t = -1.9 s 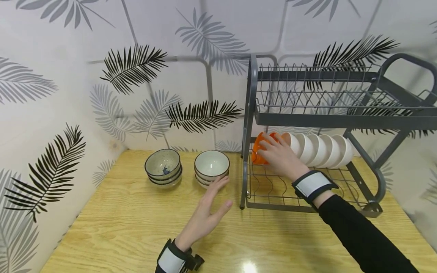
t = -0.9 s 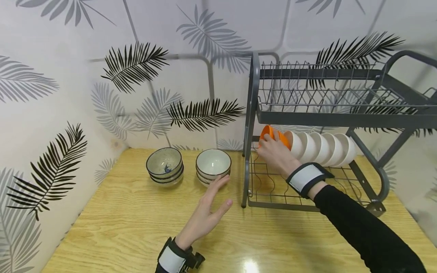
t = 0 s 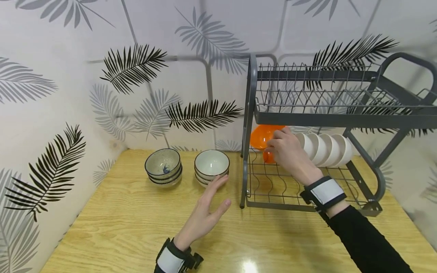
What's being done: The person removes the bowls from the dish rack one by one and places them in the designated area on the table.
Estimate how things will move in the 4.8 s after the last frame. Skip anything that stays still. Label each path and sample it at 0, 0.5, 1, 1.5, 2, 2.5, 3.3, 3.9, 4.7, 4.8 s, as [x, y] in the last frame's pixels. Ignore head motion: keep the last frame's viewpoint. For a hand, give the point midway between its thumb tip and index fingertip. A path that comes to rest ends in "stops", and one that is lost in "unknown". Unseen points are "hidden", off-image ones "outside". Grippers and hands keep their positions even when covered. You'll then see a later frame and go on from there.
orange plastic bowl: [266, 136] [278, 146] [264, 176] [242, 192] [225, 196] [189, 194] [156, 203] [150, 206] stops
left hand: [230, 184] [229, 185] [235, 188] [242, 209] [230, 214] [201, 210] [169, 210] [168, 217] [194, 177] [195, 176]
right hand: [264, 147] [273, 159] [267, 190] [250, 206] [247, 201] [256, 195] [259, 193] [260, 192] [261, 181] [261, 179]

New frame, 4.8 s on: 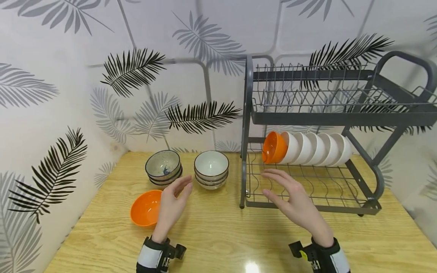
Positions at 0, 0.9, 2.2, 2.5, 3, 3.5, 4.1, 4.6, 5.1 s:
orange plastic bowl: [274, 148] [274, 148] [267, 150] [266, 143] [267, 138] [272, 130] [268, 146] [267, 168] [254, 197]
right hand: [260, 179] [270, 146] [260, 137] [255, 134] [258, 133] [261, 124] [273, 128] [277, 148] [257, 172]

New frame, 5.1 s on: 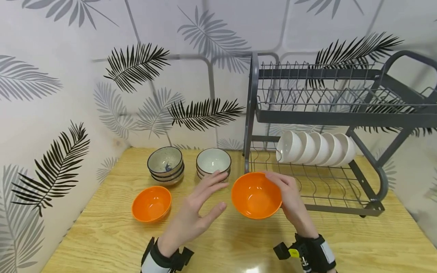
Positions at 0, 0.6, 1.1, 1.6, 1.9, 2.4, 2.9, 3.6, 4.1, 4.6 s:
orange plastic bowl: [257, 196] [247, 209] [241, 210] [238, 210] [234, 208] [221, 203] [195, 195] [157, 191] [150, 197] [151, 201]
left hand: [228, 190] [250, 222] [251, 228] [247, 232] [243, 231] [231, 224] [209, 212] [177, 206] [168, 205] [172, 203]
right hand: [260, 171] [246, 181] [241, 183] [240, 184] [239, 182] [244, 178] stops

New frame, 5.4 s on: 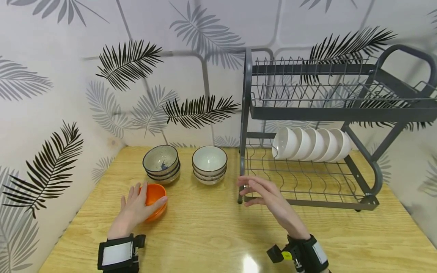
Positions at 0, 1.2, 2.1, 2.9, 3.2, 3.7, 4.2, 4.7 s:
white bowl: [285, 143] [285, 143] [281, 143] [281, 139] [282, 135] [278, 137] [272, 140] [270, 143]
left hand: [163, 185] [165, 179] [202, 173] [206, 175] unknown
right hand: [242, 176] [278, 136] [276, 132] [268, 132] [269, 131] [270, 117] [271, 121] [277, 125]

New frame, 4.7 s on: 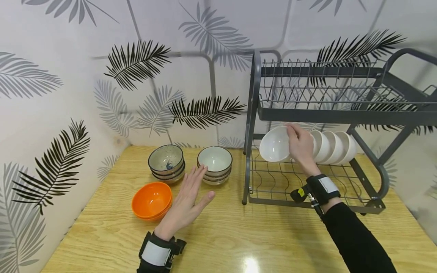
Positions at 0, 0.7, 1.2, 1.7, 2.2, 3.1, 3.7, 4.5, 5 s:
white bowl: [277, 144] [276, 163] [269, 187] [255, 201] [250, 204] [243, 207] [230, 202] [216, 200] [211, 203]
left hand: [213, 176] [221, 179] [241, 194] [253, 211] [255, 219] [250, 226] [237, 223] [223, 217] [219, 215]
right hand: [283, 126] [281, 142] [270, 162] [255, 175] [251, 179] [246, 181] [248, 180] stops

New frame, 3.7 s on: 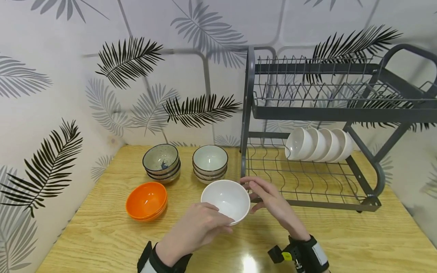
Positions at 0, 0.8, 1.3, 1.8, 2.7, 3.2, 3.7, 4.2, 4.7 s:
white bowl: [225, 202] [211, 199] [206, 203] stops
left hand: [233, 222] [218, 217] [215, 215] [214, 209] [218, 203] [223, 202] stops
right hand: [244, 179] [245, 177] [245, 178] [246, 178] [260, 167] [276, 155] [287, 143] [291, 138] [291, 134]

